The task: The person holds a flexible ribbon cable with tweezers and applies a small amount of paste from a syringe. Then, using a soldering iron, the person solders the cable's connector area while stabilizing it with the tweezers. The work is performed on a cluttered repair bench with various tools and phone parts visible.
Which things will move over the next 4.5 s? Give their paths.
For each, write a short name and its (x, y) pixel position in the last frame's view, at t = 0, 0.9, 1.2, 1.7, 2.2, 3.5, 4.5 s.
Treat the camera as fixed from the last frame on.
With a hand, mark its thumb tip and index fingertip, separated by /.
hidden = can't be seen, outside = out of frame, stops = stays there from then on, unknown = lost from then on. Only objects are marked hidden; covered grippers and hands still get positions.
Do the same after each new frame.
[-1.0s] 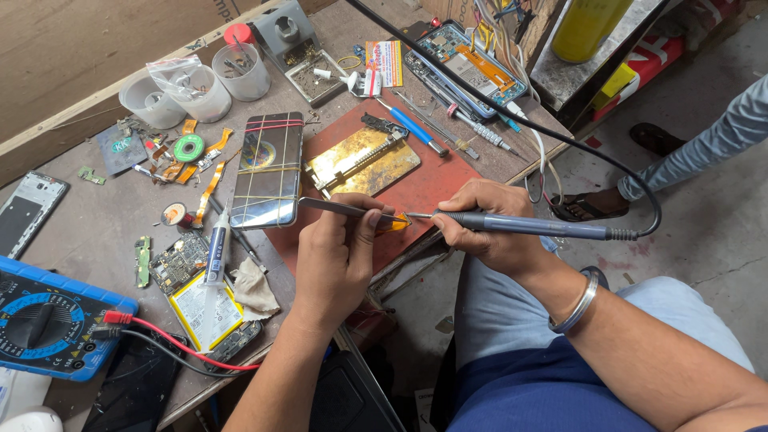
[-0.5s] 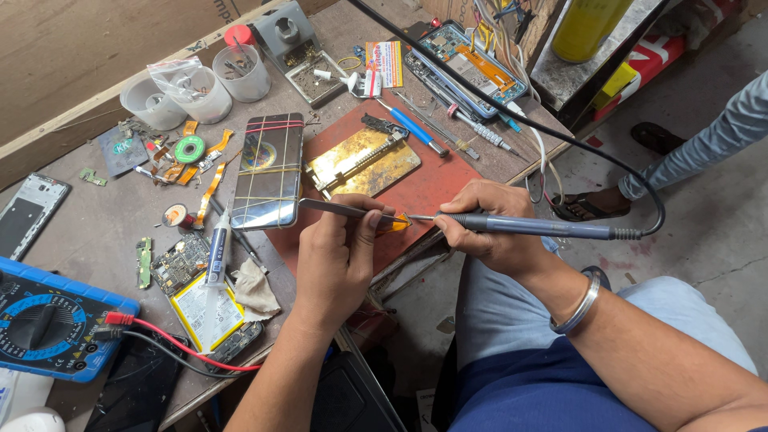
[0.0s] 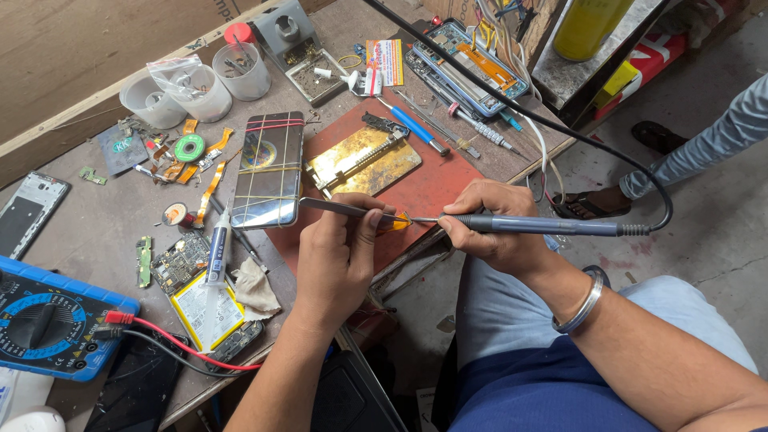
blue-grey soldering iron: (529, 226) (532, 226) (536, 221) (530, 196) (525, 174) (469, 176) (470, 179)
metal tweezers: (350, 211) (351, 212) (350, 211) (310, 208) (378, 203) (294, 187) (297, 188)
left hand: (378, 211)/(375, 204) (378, 211)/(375, 204) (376, 210)/(373, 204) (338, 211)/(349, 207) (399, 232)/(382, 220) (370, 211)/(324, 205) (375, 213)/(326, 207)
right hand: (447, 223)/(453, 214) (449, 224)/(456, 217) (452, 221)/(459, 216) (450, 206)/(467, 192) (443, 182)/(458, 167) (415, 201)/(418, 159) (412, 201)/(417, 160)

